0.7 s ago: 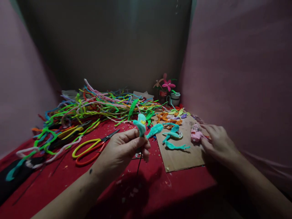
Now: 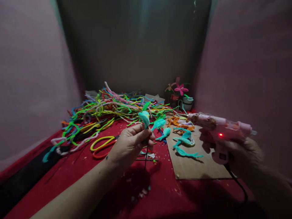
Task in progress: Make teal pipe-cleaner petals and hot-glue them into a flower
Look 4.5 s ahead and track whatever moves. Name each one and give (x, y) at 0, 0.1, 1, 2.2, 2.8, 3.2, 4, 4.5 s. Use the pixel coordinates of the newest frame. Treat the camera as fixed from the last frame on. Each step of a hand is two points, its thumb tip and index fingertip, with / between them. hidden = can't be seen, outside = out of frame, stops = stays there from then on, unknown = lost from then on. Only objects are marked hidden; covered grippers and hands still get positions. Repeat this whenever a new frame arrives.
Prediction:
teal pipe-cleaner flower on wire stem: (145, 120) (138, 116) (133, 114) (134, 115) (133, 114) (135, 115) (141, 121) (151, 128)
pink hot glue gun: (221, 130) (203, 125) (174, 126) (171, 127) (205, 136) (208, 140) (221, 159) (221, 159)
teal pipe-cleaner petal: (159, 124) (153, 119) (144, 117) (143, 119) (145, 117) (149, 119) (159, 130) (161, 129)
left hand: (150, 131)/(151, 134) (144, 126)/(146, 129) (139, 123)/(139, 126) (138, 123)/(140, 127) (139, 123)/(140, 126) (142, 125)/(142, 127) (147, 134)/(150, 136) (153, 138)/(157, 143)
right hand: (213, 137)/(208, 137) (204, 134)/(199, 137) (171, 133)/(168, 135) (167, 132)/(157, 120) (206, 142)/(201, 131) unknown

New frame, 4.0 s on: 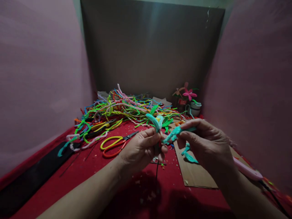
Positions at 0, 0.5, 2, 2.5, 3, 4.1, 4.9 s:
teal pipe-cleaner flower on wire stem: (156, 123) (165, 131) (174, 146) (176, 158) (160, 126) stops
teal pipe-cleaner petal: (174, 133) (176, 132) (183, 139) (185, 146) (171, 120) (169, 121) (168, 121)
left hand: (162, 137)/(164, 139) (167, 141)/(170, 147) (172, 161)/(174, 163) (176, 169)/(179, 175) (165, 143)/(167, 147) (165, 138)/(165, 140) (163, 137)/(163, 140)
right hand: (181, 134)/(182, 129) (175, 134)/(175, 131) (175, 151)/(169, 149) (180, 162)/(179, 156) (193, 130)/(189, 128) (196, 137)/(193, 139) (181, 138)/(175, 136)

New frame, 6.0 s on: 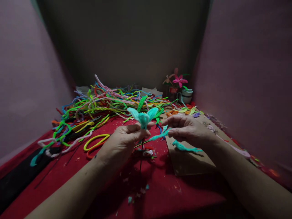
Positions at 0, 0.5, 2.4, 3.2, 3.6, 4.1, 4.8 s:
teal pipe-cleaner flower on wire stem: (143, 119) (146, 121) (127, 110) (128, 110) (128, 110) (128, 110) (125, 109)
pink hot glue gun: (228, 145) (228, 145) (161, 120) (160, 124) (160, 124) (159, 125) (164, 125)
teal pipe-cleaner petal: (159, 136) (166, 128) (143, 109) (143, 112) (142, 112) (142, 112) (140, 108)
left hand: (149, 132)/(152, 128) (150, 133)/(151, 140) (132, 118)/(134, 122) (134, 119)/(135, 123) (134, 119)/(136, 123) (134, 119)/(136, 123) (132, 118)/(133, 121)
right hand: (168, 133)/(163, 126) (175, 126)/(168, 120) (163, 124)/(152, 113) (164, 129)/(154, 118) (163, 129)/(152, 118) (163, 130)/(152, 117) (166, 135)/(156, 118)

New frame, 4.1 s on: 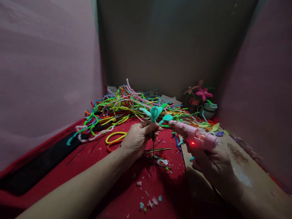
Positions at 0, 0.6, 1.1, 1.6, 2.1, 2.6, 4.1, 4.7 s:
teal pipe-cleaner flower on wire stem: (154, 114) (152, 113) (154, 113) (156, 114) (163, 120) (168, 124) (172, 125) (174, 130)
pink hot glue gun: (195, 136) (196, 137) (241, 148) (236, 160) (250, 171) stops
teal pipe-cleaner petal: (167, 118) (166, 115) (170, 116) (174, 117) (184, 121) (182, 122) (184, 133) (193, 137)
left hand: (159, 124)/(159, 128) (157, 122)/(157, 125) (159, 123)/(159, 127) (161, 124)/(162, 129) (168, 134)/(170, 136) (169, 135)/(170, 140) (173, 142)/(175, 147) (176, 145)/(178, 144)
right hand: (190, 142)/(179, 126) (190, 147)/(182, 127) (233, 153)/(236, 147) (233, 162)/(234, 156) (172, 133)/(174, 140) (172, 134)/(167, 135) (176, 141)/(171, 139) (172, 144)/(174, 149)

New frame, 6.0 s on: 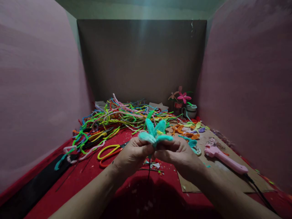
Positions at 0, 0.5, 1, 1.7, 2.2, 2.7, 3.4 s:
teal pipe-cleaner flower on wire stem: (155, 134) (144, 122) (146, 123) (156, 131) stops
teal pipe-cleaner petal: hidden (173, 141) (171, 141) (168, 140) (165, 140) (168, 140) (168, 140)
left hand: (154, 147)/(156, 150) (146, 133)/(146, 135) (148, 134)/(150, 135) (157, 142)/(159, 145) (156, 140)/(158, 144) stops
right hand: (157, 153)/(154, 149) (179, 137)/(174, 137) (176, 134)/(173, 137) (168, 143)/(165, 141) (170, 140)/(170, 135) (182, 132)/(181, 129) (206, 126)/(205, 124)

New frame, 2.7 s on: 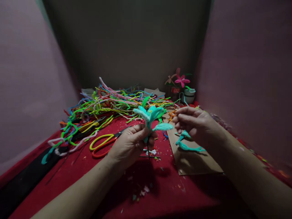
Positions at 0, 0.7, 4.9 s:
pink hot glue gun: (220, 141) (220, 141) (196, 154)
right hand: (180, 117)/(178, 114) (207, 109)/(205, 108) (189, 159)/(173, 137)

